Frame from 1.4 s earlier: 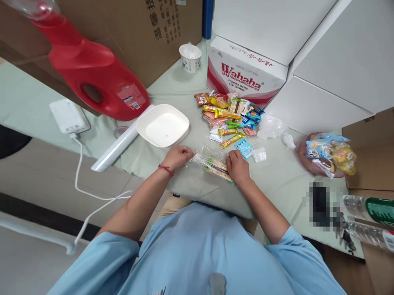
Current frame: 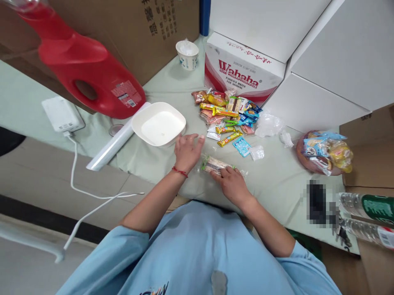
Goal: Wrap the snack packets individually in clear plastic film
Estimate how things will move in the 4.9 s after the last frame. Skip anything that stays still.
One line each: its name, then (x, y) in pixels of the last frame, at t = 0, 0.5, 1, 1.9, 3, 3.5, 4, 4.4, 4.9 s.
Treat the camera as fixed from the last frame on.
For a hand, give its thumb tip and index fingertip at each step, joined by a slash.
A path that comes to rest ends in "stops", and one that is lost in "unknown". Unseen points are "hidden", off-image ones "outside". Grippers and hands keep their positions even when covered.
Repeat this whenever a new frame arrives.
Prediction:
green-edged cracker packet: (215, 166) (215, 166) (219, 165) (210, 164) (223, 170) (340, 154) (354, 135) (363, 123) (363, 123)
clear plastic film sheet: (212, 165) (208, 163) (222, 165) (210, 163) (227, 171) (345, 154) (349, 150) (353, 147) (353, 147)
brown bowl of wrapped snacks: (323, 153) (323, 153) (323, 153) (323, 153) (323, 153) (323, 153) (323, 153) (327, 150) (334, 155)
left hand: (204, 138)/(202, 139) (194, 163)/(191, 153) (216, 178)/(223, 176) (216, 184)/(226, 176) (218, 169)/(216, 163) (229, 171)/(225, 165) (207, 178)/(208, 173) (207, 179)/(210, 174) (207, 180)/(211, 178)
right hand: (221, 180)/(210, 171) (222, 178)/(210, 172) (222, 181)/(216, 178) (219, 163)/(218, 165) (226, 168)/(224, 170) (322, 160)/(324, 151) unknown

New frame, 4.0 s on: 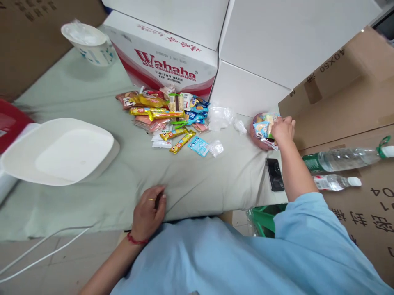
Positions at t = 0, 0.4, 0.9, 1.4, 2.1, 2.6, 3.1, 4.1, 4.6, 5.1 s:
green-edged cracker packet: (283, 114) (288, 101) stops
brown bowl of wrapped snacks: (263, 131) (268, 132) (276, 132) (281, 123) (280, 110) stops
clear plastic film sheet: (240, 127) (240, 127) (240, 127) (240, 127) (240, 127) (240, 128) (192, 175) (214, 174) (196, 174) (201, 179)
left hand: (164, 196)/(165, 189) (165, 198)/(168, 190) (167, 198)/(171, 194) (168, 197)/(172, 194) (168, 197)/(174, 193) (169, 200)/(173, 197) (189, 177)/(188, 178) (175, 178)/(173, 181) (189, 178)/(184, 173) (190, 175)/(187, 172)

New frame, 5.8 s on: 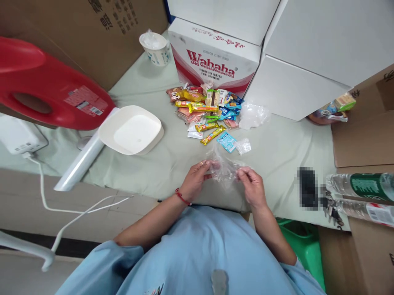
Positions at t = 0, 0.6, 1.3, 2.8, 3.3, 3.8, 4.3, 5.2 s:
clear plastic film sheet: (224, 169) (219, 170) (196, 172) (213, 177) (212, 181) (229, 173) (218, 173) (218, 178)
left hand: (212, 162)/(217, 166) (188, 156)/(189, 165) (163, 180)/(161, 169) (180, 182)/(186, 167) (176, 180)/(179, 167) (206, 179)/(210, 174) (183, 166)/(185, 153) (187, 177)/(193, 165)
right hand: (239, 172)/(237, 176) (246, 164)/(246, 158) (219, 180)/(211, 185) (225, 183)/(214, 180) (202, 170)/(195, 166) (191, 197)/(188, 193) (212, 201)/(203, 198) (200, 115)/(200, 113)

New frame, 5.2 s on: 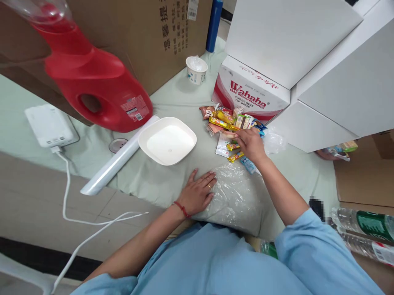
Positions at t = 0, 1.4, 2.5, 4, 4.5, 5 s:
clear plastic film sheet: (233, 197) (230, 198) (224, 195) (222, 194) (224, 184) (219, 179)
pink snack packet: (217, 130) (217, 130) (224, 188) stops
left hand: (213, 194)/(218, 182) (208, 203)/(210, 184) (208, 201)/(211, 183) (187, 223)/(202, 215) (201, 175)/(197, 177) (197, 190)/(204, 182)
right hand: (237, 138)/(234, 135) (230, 175)/(229, 171) (228, 195)/(228, 190) (238, 235)/(235, 220) (250, 190)/(248, 188) (228, 172)/(230, 159)

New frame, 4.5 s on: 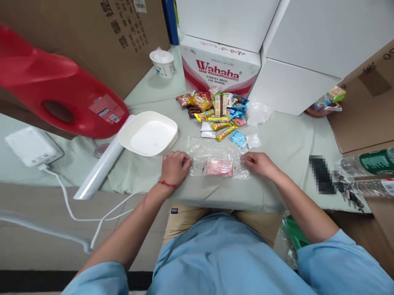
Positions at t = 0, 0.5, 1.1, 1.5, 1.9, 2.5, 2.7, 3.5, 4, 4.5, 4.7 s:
clear plastic film sheet: (217, 162) (212, 161) (206, 162) (211, 164) (214, 166) (215, 168) (208, 166) (228, 168) (234, 174) (232, 174) (227, 172)
left hand: (191, 159)/(188, 162) (187, 171)/(192, 163) (210, 177)/(218, 169) (198, 164)/(199, 160) (202, 159)/(202, 161) (204, 158)/(212, 151) (188, 167)/(191, 174) (215, 174)/(218, 169) (217, 175)/(220, 171) (219, 176)/(221, 171) (222, 175)/(221, 170)
right hand: (244, 161)/(242, 161) (219, 151)/(218, 139) (220, 172)/(217, 171) (219, 178)/(208, 171) (220, 179)/(209, 172) (222, 179)/(209, 173) (224, 178)/(209, 172) (225, 180)/(216, 171) (254, 166)/(256, 160) (246, 185)/(238, 182) (239, 186)/(235, 186)

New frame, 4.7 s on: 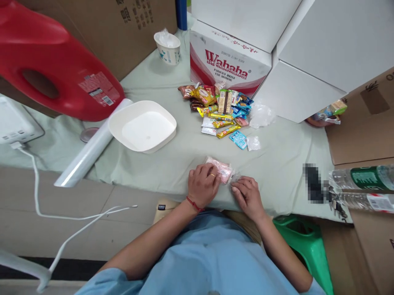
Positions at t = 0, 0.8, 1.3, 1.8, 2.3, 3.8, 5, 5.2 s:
clear plastic film sheet: (225, 172) (216, 165) (205, 162) (207, 162) (195, 134) (286, 128) (286, 121) (286, 121)
pink snack packet: (220, 170) (215, 165) (205, 162) (207, 162) (194, 139) (286, 128) (286, 121) (286, 121)
pink snack packet: (220, 169) (215, 165) (205, 161) (207, 161) (195, 132) (286, 128) (286, 121) (286, 121)
white square dish: (143, 126) (143, 126) (143, 126) (143, 126) (179, 144) (287, 132) (289, 122) (289, 122)
small folded clear plastic film: (253, 143) (253, 143) (253, 143) (253, 143) (253, 143) (253, 143) (228, 143) (232, 146)
left hand: (219, 174)/(219, 169) (221, 172)/(222, 169) (216, 189)/(222, 175) (169, 171)/(170, 162) (177, 174)/(185, 169) (167, 174)/(169, 165) (224, 144)/(220, 145) (229, 153)/(227, 149)
right hand: (235, 187)/(231, 187) (227, 171)/(228, 175) (206, 165)/(213, 164) (217, 167)/(214, 163) (205, 131)/(199, 128) (296, 142)/(297, 144) (233, 147)/(235, 149) (235, 147)/(236, 150)

